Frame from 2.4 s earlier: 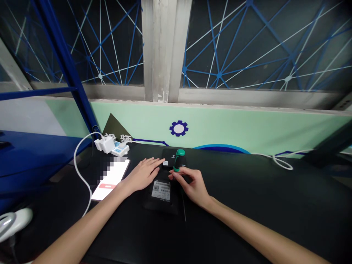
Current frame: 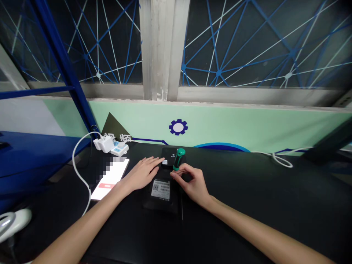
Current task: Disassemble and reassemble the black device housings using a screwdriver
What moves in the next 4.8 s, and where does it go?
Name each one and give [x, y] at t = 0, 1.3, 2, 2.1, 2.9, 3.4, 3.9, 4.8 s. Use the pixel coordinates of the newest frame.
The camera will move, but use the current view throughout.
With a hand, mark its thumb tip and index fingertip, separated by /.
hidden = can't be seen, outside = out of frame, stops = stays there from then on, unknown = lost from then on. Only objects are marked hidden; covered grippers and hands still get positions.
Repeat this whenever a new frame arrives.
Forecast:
green and black screwdriver: [177, 163] [183, 160] [187, 159] [186, 158] [183, 161] [177, 163] stops
left hand: [159, 168]/[166, 159] [164, 175]/[161, 172] [158, 173]/[156, 172] [156, 172]/[157, 170] [153, 165]/[149, 173] [154, 164]/[152, 169] stops
right hand: [171, 173]/[174, 175] [176, 168]/[178, 171] [179, 163]/[178, 166] [179, 163]/[178, 166] [176, 168]/[174, 172] [172, 170]/[172, 175] [172, 170]/[175, 175] [170, 172]/[174, 175]

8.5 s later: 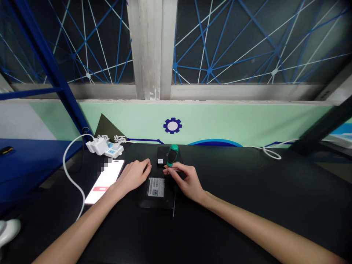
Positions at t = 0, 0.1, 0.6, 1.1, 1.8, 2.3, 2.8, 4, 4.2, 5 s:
green and black screwdriver: [171, 160] [171, 160] [171, 160] [171, 160] [171, 160] [171, 161] [170, 161] [170, 160] [170, 161] [179, 156]
right hand: [168, 169]/[164, 171] [168, 169]/[165, 172] [167, 170]/[166, 171] [168, 169]/[165, 172] [167, 170]/[165, 174] [166, 171]/[167, 173] [167, 171]/[165, 172] [166, 171]/[165, 174] [165, 172]/[165, 174] [171, 165]/[172, 166]

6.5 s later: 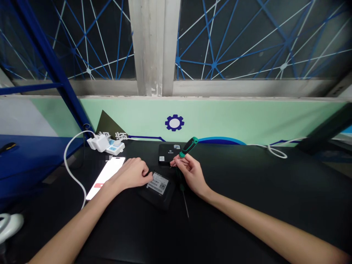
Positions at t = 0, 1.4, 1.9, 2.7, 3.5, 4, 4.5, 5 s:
green and black screwdriver: [183, 153] [183, 154] [177, 159] [174, 160] [175, 157] stops
left hand: [149, 173]/[139, 180] [152, 166]/[151, 168] stops
right hand: [175, 159]/[175, 160] [175, 163]/[175, 165] [171, 170]/[171, 173] [169, 170]/[170, 173] [170, 167]/[170, 170] [170, 168]/[169, 169] [169, 168]/[170, 169] [169, 168]/[171, 171]

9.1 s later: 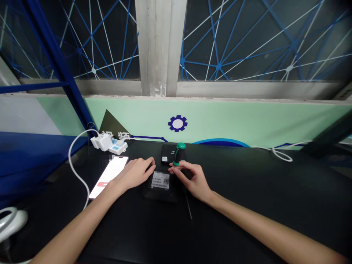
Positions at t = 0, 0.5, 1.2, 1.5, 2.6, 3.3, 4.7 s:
green and black screwdriver: [178, 158] [176, 158] [181, 159] [196, 159] [197, 174] [193, 192] [193, 192]
left hand: [155, 164]/[153, 167] [155, 165]/[153, 167] [154, 165]/[153, 167] [154, 165]/[152, 168] [154, 165]/[152, 169] [154, 164]/[151, 168] [147, 153]/[144, 159]
right hand: [173, 169]/[171, 171] [172, 169]/[171, 172] [174, 168]/[177, 171] [185, 163]/[184, 155] [188, 160]/[188, 154] [182, 168]/[180, 167] [171, 209]/[167, 164]

